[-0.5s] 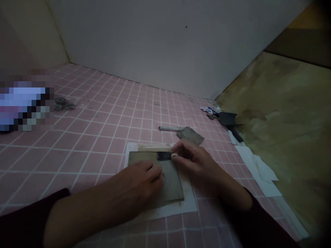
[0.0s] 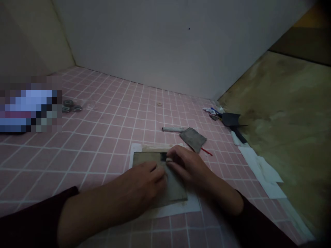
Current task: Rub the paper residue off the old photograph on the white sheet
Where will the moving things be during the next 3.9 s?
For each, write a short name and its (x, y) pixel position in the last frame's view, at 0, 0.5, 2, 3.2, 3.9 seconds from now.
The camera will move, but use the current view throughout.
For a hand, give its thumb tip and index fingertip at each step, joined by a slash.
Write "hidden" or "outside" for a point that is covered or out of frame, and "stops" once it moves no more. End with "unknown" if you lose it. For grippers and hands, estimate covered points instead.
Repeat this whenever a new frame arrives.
right hand: (171, 163)/(170, 161) (174, 159)/(174, 161) (168, 162)/(168, 168) (168, 160)/(169, 164) (172, 161)/(173, 166)

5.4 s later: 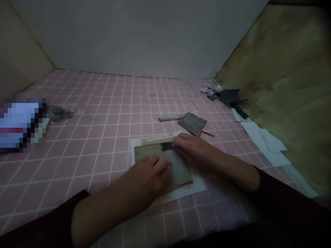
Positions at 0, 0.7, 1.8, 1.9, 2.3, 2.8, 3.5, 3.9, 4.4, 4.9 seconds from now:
right hand: (174, 148)/(173, 153) (169, 149)/(168, 153) (167, 148)/(166, 152) (170, 147)/(170, 151) (171, 148)/(172, 153) (168, 149)/(167, 152) (170, 148)/(168, 152) (171, 148)/(171, 153) (166, 149)/(166, 153) (167, 149)/(167, 153)

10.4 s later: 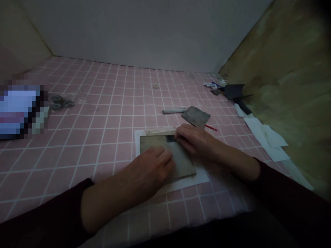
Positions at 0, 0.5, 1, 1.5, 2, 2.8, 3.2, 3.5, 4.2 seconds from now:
right hand: (177, 139)/(176, 143) (177, 140)/(171, 142) (169, 142)/(169, 147) (170, 143)/(170, 146) (174, 141)/(174, 146) (179, 140)/(179, 144) (180, 140)/(181, 143) (177, 141)/(176, 146) (170, 143)/(169, 146)

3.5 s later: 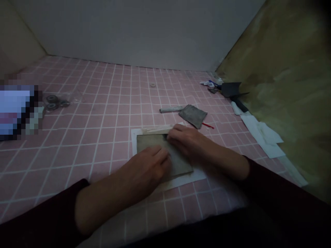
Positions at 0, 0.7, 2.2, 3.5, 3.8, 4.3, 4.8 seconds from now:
right hand: (174, 140)/(173, 145) (167, 142)/(166, 145) (174, 139)/(175, 144) (177, 139)/(177, 143) (177, 139)/(177, 142) (176, 139)/(176, 143) (172, 141)/(171, 145)

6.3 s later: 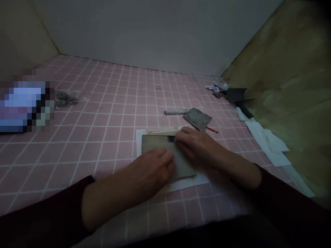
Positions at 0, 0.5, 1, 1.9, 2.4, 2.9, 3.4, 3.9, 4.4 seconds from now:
right hand: (175, 142)/(175, 146) (170, 144)/(170, 148) (171, 143)/(172, 147) (178, 141)/(179, 146) (179, 141)/(178, 144) (176, 144)/(175, 148) (177, 143)/(175, 148) (184, 140)/(184, 145) (183, 140)/(182, 143)

